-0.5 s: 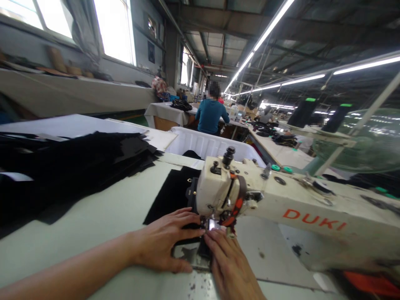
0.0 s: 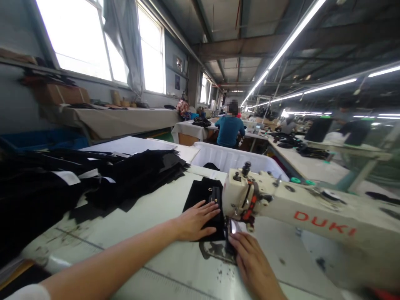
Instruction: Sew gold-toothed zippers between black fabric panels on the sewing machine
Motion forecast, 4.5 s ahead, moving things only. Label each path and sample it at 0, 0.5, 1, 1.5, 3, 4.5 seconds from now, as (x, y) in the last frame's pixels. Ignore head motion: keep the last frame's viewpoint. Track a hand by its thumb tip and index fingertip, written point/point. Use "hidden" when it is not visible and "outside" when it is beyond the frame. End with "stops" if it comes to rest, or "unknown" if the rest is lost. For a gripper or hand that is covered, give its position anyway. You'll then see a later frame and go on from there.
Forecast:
black pocket panel with attached gold zipper: (205, 203) (203, 205) (226, 232) (259, 270) outside (286, 296)
plain black fabric panel: hidden hidden (146, 170) (144, 174) (161, 289) (200, 272)
left hand: (216, 235)/(222, 212) (218, 243)/(220, 216) (149, 183)/(148, 178) (151, 187)/(145, 189) (183, 249)/(180, 255) (224, 252)/(230, 250)

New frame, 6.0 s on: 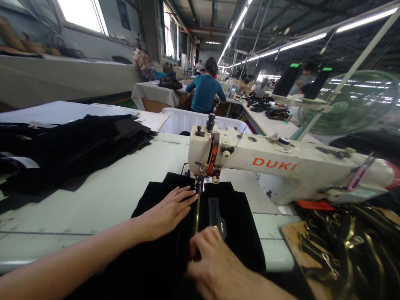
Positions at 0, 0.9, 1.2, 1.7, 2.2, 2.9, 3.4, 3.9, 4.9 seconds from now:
black pocket panel with attached gold zipper: (226, 225) (225, 206) (225, 206) (224, 204) (224, 204) (224, 205) (223, 199) (223, 212) (228, 223)
plain black fabric panel: (161, 233) (163, 204) (165, 202) (164, 201) (164, 201) (165, 201) (167, 195) (163, 214) (157, 215)
left hand: (190, 209)/(200, 197) (189, 227)/(203, 198) (187, 220)/(203, 197) (186, 220)/(202, 197) (187, 220)/(202, 198) (185, 225)/(202, 196) (190, 216)/(200, 185) (193, 213)/(201, 185) (173, 251)/(195, 233)
right hand: (190, 278)/(186, 282) (202, 210)/(198, 197) (204, 210)/(198, 198) (203, 210)/(198, 198) (205, 209)/(198, 198) (201, 208)/(198, 195) (205, 196)/(199, 185) (205, 196)/(198, 185) (193, 261)/(191, 242)

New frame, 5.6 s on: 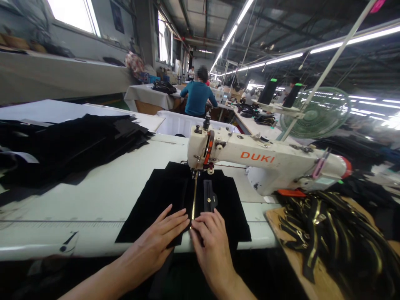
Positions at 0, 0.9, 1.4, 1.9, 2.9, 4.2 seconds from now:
black pocket panel with attached gold zipper: (219, 204) (218, 206) (218, 197) (218, 189) (219, 179) (220, 178)
plain black fabric panel: (156, 202) (158, 206) (163, 195) (165, 185) (168, 168) (166, 167)
left hand: (165, 239)/(194, 219) (166, 245)/(196, 230) (182, 223)/(193, 212) unknown

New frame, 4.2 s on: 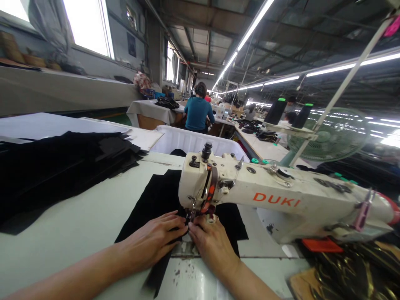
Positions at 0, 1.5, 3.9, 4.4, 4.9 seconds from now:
black pocket panel with attached gold zipper: (224, 218) (224, 218) hidden outside outside
plain black fabric panel: (153, 204) (156, 199) hidden outside outside
left hand: (179, 242)/(194, 234) (176, 231)/(193, 224) unknown

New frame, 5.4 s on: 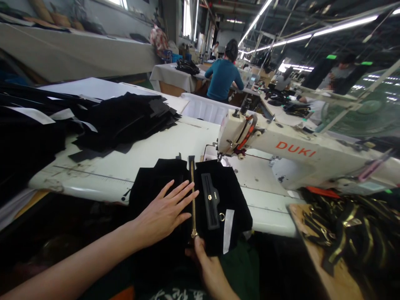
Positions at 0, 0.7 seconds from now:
black pocket panel with attached gold zipper: (219, 204) (186, 188)
left hand: (188, 212)/(200, 194) (173, 213)/(172, 205)
right hand: (198, 238)/(188, 235) (212, 218)/(211, 223)

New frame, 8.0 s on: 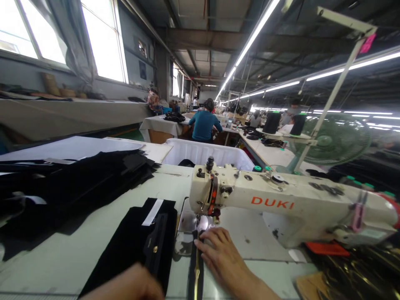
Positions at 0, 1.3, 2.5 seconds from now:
black pocket panel with white label: (138, 250) (170, 255) (172, 242)
gold-toothed black zipper: (198, 267) (201, 266) (201, 255)
left hand: (173, 252)/(169, 260) (190, 260)/(202, 234) (188, 252)/(203, 226)
right hand: (203, 255)/(193, 242) (205, 260)/(197, 244) (202, 239)/(198, 224)

